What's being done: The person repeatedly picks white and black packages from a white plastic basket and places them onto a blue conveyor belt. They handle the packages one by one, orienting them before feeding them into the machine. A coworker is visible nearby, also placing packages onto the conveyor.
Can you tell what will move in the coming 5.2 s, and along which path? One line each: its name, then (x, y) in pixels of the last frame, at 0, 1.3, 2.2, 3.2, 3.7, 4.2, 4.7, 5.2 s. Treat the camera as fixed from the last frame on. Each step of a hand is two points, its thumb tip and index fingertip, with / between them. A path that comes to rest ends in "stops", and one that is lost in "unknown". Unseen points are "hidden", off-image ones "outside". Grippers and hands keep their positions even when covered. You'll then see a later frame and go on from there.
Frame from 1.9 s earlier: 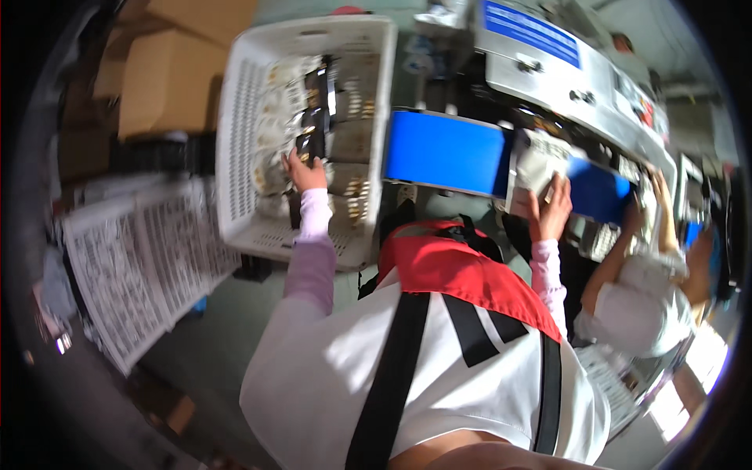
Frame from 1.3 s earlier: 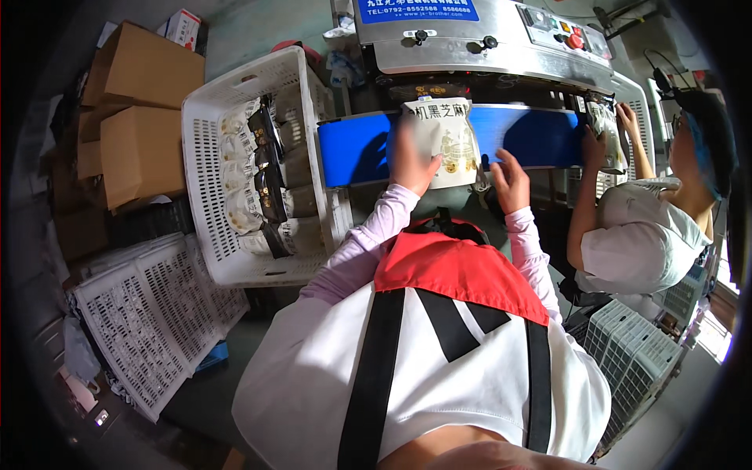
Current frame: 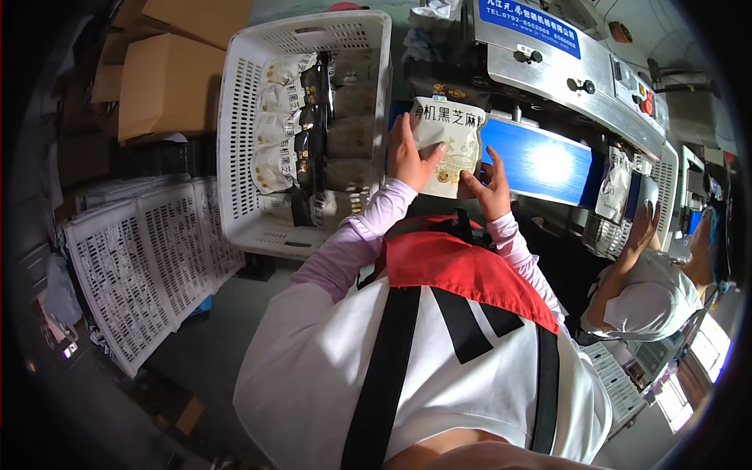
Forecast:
white and black pouch: (447, 139) (273, 197) stops
white and black pouch: (615, 182) (615, 182) (615, 182) (472, 138) (444, 135) (424, 131) (409, 130) (389, 127)
white and black pouch: hidden hidden (617, 190) (617, 190) (617, 190) (579, 175) (561, 167) (545, 162)
left hand: (443, 147)/(404, 114) (301, 202)/(284, 179) (303, 188)/(275, 191) (467, 153)/(455, 120) (470, 167)/(458, 123) (455, 163)/(424, 111) (431, 159)/(397, 103) (396, 153)/(368, 101)
right hand: (464, 173)/(482, 148) (394, 219)/(377, 202) (408, 218)/(400, 203) (495, 184)/(497, 173) (527, 186)/(535, 173) (571, 184)/(585, 172) (569, 172)/(582, 164) (556, 169)/(570, 160)

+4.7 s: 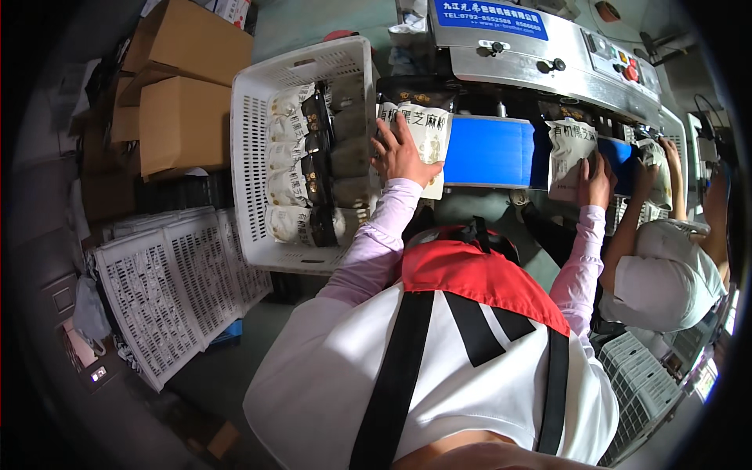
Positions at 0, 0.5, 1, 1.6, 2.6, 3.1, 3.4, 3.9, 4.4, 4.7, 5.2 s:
white and black pouch: (417, 141) (386, 137) (318, 137) (303, 137) (341, 75) stops
white and black pouch: (571, 153) (552, 150) (527, 149) (497, 143) (439, 127) (423, 142) (400, 143) (371, 150) (343, 127) (341, 111) (341, 112)
white and black pouch: (653, 170) (653, 170) (653, 170) (653, 170) (653, 170) (653, 170) (569, 151) (540, 153) (506, 149) (487, 147) (461, 143)
left hand: (439, 166)/(396, 114) (403, 164)/(368, 116) (340, 179)/(325, 149) (330, 179)/(306, 150) (356, 86)/(345, 78) (409, 138)/(388, 124) (391, 144)/(388, 130) (366, 155)/(362, 144) (327, 128)/(339, 131) (363, 120)/(367, 131) (428, 126)/(415, 125)
right hand: (585, 161)/(598, 150) (571, 159)/(584, 147) (551, 160)/(565, 144) (525, 161)/(537, 137) (460, 168)/(464, 134) (496, 156)/(499, 127) (568, 158)/(582, 131) (555, 167)/(572, 148) (522, 167)/(537, 142) (502, 166)/(517, 138) (494, 176)/(504, 147)

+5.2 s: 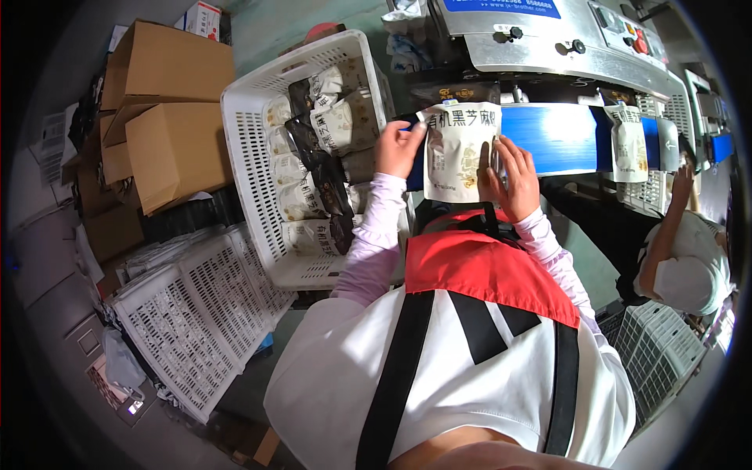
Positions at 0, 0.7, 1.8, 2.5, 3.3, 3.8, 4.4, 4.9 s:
white and black pouch: (458, 147) (410, 153) (337, 160) stops
white and black pouch: (626, 141) (600, 130) (555, 135) (528, 140) (460, 145) (431, 149) (328, 205) (338, 190)
white and black pouch: hidden (670, 151) (670, 151) (670, 151) (612, 143) (597, 145) (569, 155) (550, 163)
left hand: (421, 129)/(408, 128) (411, 144)/(371, 125) (353, 174)/(345, 178) (508, 150)/(453, 113) (449, 143)/(406, 128) (414, 144)/(397, 142) (318, 208)/(308, 209) (362, 190)/(342, 195)
right hand: (493, 170)/(499, 142) (597, 145)/(616, 131) (546, 153)/(564, 130) (553, 165)/(560, 148) (598, 130)/(611, 116) (581, 131)/(595, 114) (558, 138)/(572, 113) (533, 142)/(545, 113)

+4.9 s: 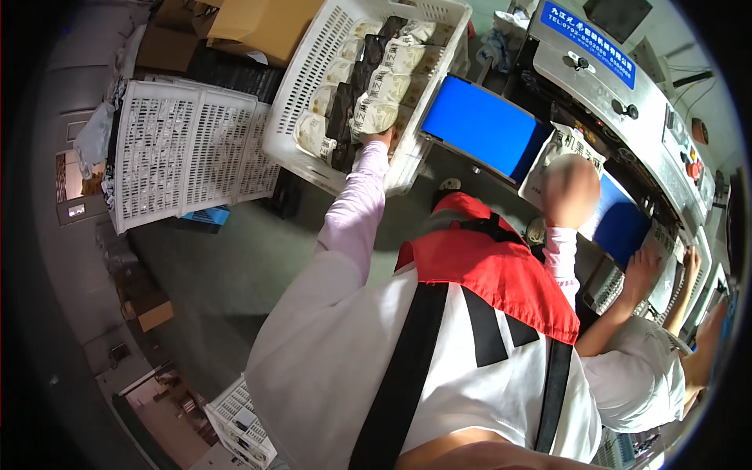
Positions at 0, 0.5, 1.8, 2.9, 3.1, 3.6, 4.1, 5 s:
white and black pouch: (562, 167) (550, 159) (495, 122) (357, 148) (356, 145) (393, 187) stops
white and black pouch: (662, 264) (662, 264) (616, 211) (566, 193) (558, 192) (568, 182) (554, 165) (527, 140)
white and black pouch: hidden hidden (656, 310) (656, 310) (656, 310) (656, 310) (642, 241) (668, 277)
left hand: (393, 128)/(373, 122) (511, 148)/(499, 118) (499, 140)/(491, 90) (371, 157)/(354, 157) (366, 155)/(350, 157) (494, 137)/(483, 108) (543, 181)/(536, 120) (508, 152)/(491, 91)
right hand: (557, 171)/(580, 156) (563, 189)/(584, 174) (597, 198)/(631, 201) (566, 180)/(598, 168) (558, 177)/(588, 162) (559, 200)/(568, 189) (617, 224)/(646, 229) (599, 208)/(634, 207)

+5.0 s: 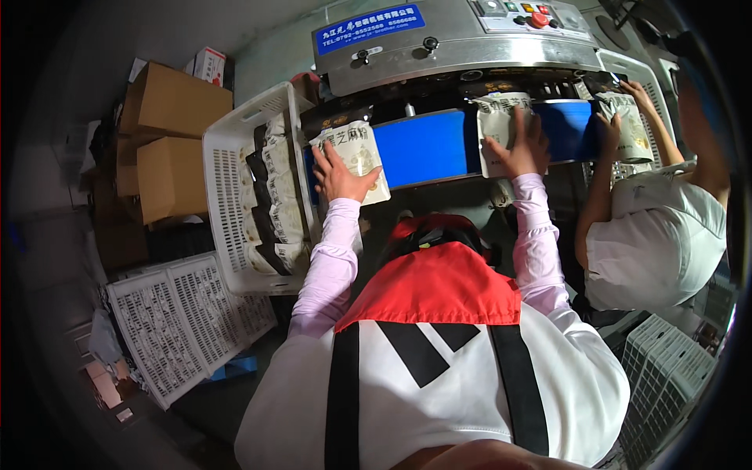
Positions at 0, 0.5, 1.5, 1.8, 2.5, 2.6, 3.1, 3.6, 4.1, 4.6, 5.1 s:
white and black pouch: (350, 159) (344, 160) (291, 152) (257, 133) (217, 156) stops
white and black pouch: (503, 132) (519, 122) (413, 104) (389, 103) (321, 177) (308, 177) (321, 167) (291, 181) (248, 182) (225, 176) (239, 162)
white and black pouch: (626, 127) (626, 127) (626, 127) (626, 127) (626, 127) (626, 127) (494, 138) (467, 140) (478, 144) (478, 156) (381, 167)
left hand: (376, 171)/(324, 141) (366, 176)/(319, 144) (294, 189)/(289, 147) (278, 160)/(279, 134) (375, 134)/(356, 115) (415, 145)/(393, 124) (362, 182)/(312, 149) (335, 187)/(291, 155) (323, 189)/(280, 166) (283, 200)/(267, 168) (255, 191)/(248, 161)
right hand: (490, 139)/(517, 106) (482, 145)/(489, 119) (486, 150)/(497, 122) (474, 154)/(485, 123) (431, 158)/(444, 126) (414, 156)/(426, 126) (455, 165)/(452, 137) (439, 154)/(462, 120) (426, 154)/(443, 120) (399, 162)/(410, 129) (346, 179)/(358, 146)

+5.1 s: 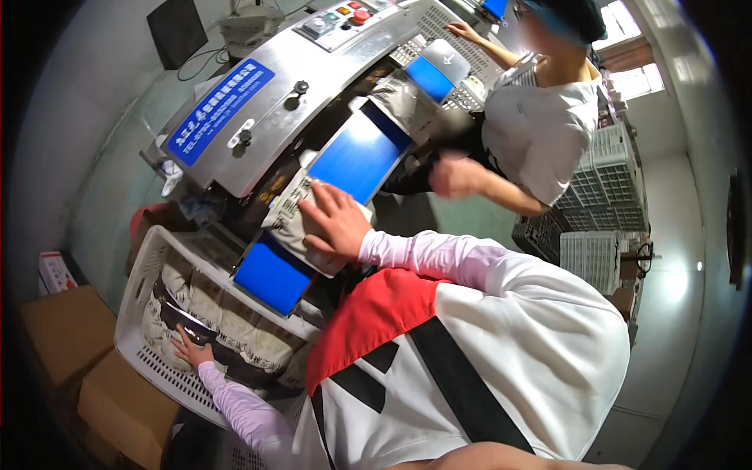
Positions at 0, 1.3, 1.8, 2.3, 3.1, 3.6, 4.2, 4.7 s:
white and black pouch: (172, 330) hidden hidden hidden (190, 314) hidden hidden hidden
white and black pouch: (305, 219) (275, 259) (262, 267) (243, 275) (271, 272) (204, 332) (195, 322) (195, 322)
white and black pouch: (405, 103) (390, 116) (388, 123) (385, 125) (335, 183) (321, 203) (293, 228) (272, 253)
white and black pouch: hidden (445, 70) (445, 70) (445, 70) (445, 70) (445, 70) (445, 70) (363, 123)
left hand: (204, 347)/(175, 325) (262, 268)/(222, 282) (256, 280)/(220, 297) (256, 289)/(232, 301) (282, 267)/(246, 285) (239, 343)/(209, 319) (252, 269)/(222, 282) (279, 260)/(228, 278)
right hand: (311, 238)/(304, 200) (369, 157)/(366, 119) (368, 173)/(358, 141) (374, 184)/(359, 152) (351, 205)/(336, 179) (340, 223)/(323, 196) (312, 243)/(292, 223) (381, 129)/(384, 95)

